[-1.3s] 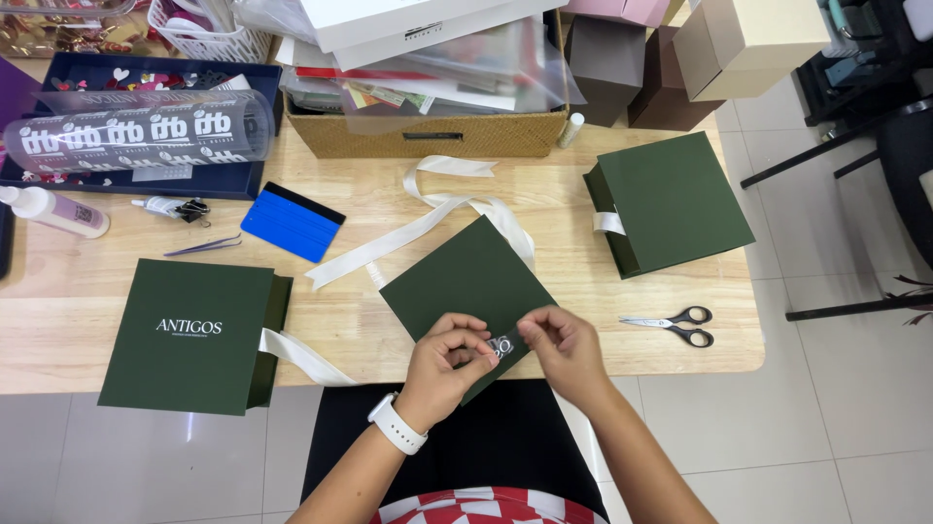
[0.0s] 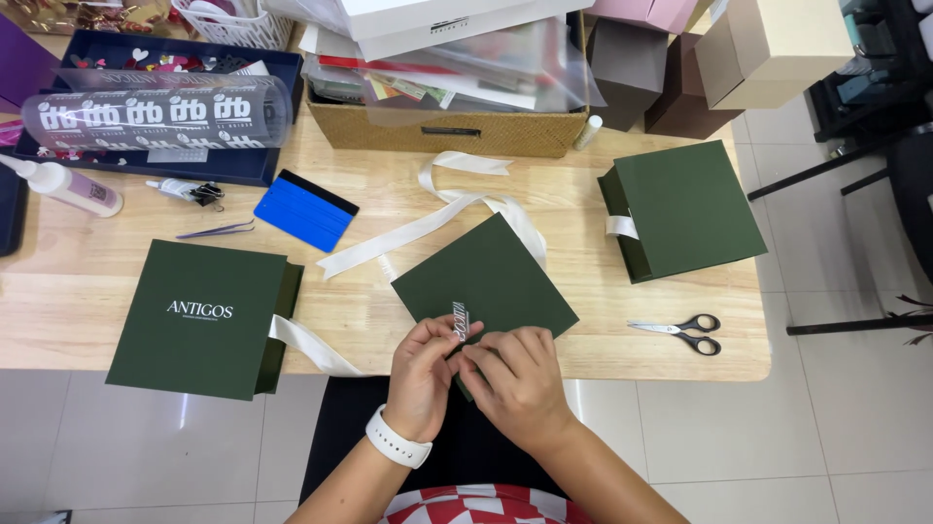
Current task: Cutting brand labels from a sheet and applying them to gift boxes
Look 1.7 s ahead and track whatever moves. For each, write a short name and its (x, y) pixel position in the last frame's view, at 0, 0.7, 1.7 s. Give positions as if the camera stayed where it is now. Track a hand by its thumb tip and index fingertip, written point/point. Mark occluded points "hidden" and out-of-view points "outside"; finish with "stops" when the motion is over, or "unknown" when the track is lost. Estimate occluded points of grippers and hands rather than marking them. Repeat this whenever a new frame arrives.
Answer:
white ANTIGOS label on clear film: (461, 323) (473, 309) (672, 313)
dark green gift box with white ribbon: (484, 298) (484, 298) (499, 338)
left hand: (458, 337)/(451, 342) (481, 342)/(475, 348) (550, 423)/(579, 365)
right hand: (463, 350)/(472, 354) (492, 340)/(496, 340) (696, 316)/(704, 321)

